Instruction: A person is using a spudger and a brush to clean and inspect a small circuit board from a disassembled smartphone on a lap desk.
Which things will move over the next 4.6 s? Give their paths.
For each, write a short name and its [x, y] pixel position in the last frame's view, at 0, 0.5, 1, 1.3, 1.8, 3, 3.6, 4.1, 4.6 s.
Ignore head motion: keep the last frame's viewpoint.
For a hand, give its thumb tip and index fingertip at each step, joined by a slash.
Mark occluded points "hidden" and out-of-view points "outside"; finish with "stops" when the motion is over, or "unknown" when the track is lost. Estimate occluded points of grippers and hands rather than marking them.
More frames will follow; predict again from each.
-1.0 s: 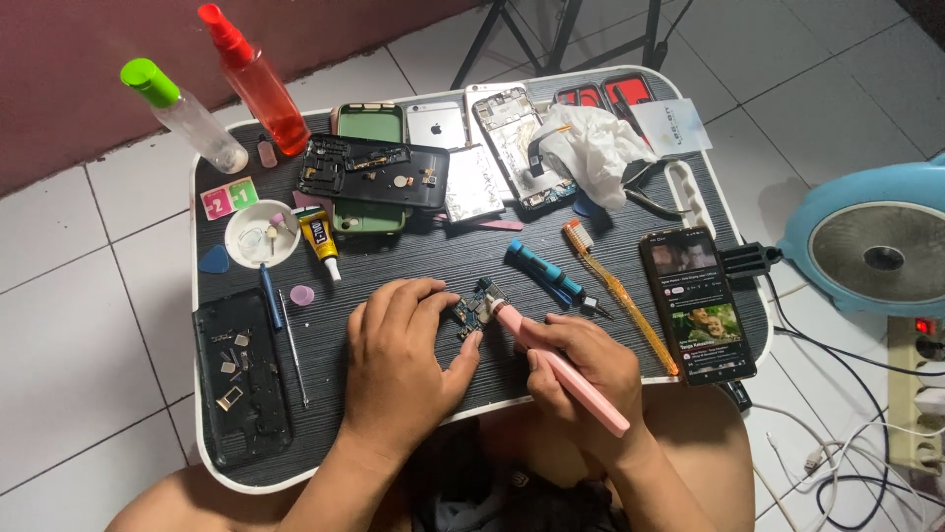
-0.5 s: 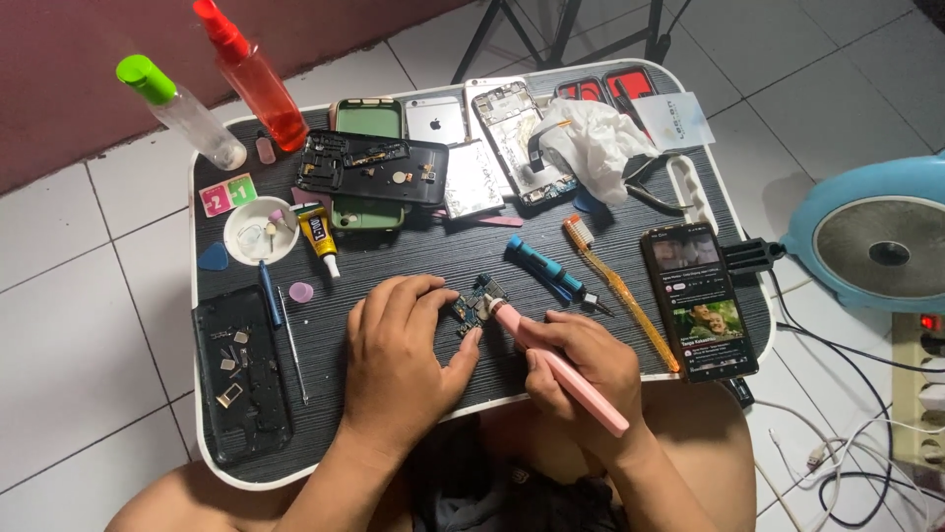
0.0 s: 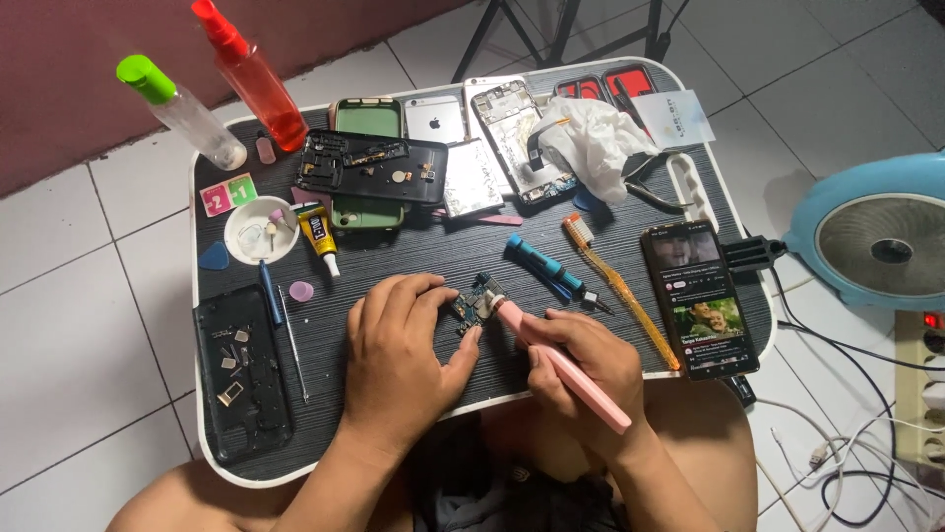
pink pen-shaped rotary tool: [561, 365] [555, 363] [548, 357] [548, 353] [547, 352] [554, 354] [558, 353] [558, 359] [555, 360]
right hand: [540, 355]/[532, 328] [535, 350]/[528, 324] [524, 346]/[521, 318] [527, 346]/[519, 312] [526, 344]/[519, 313] [534, 348]/[528, 315] [536, 349]/[529, 315] [538, 348]/[531, 315] [532, 350]/[525, 325]

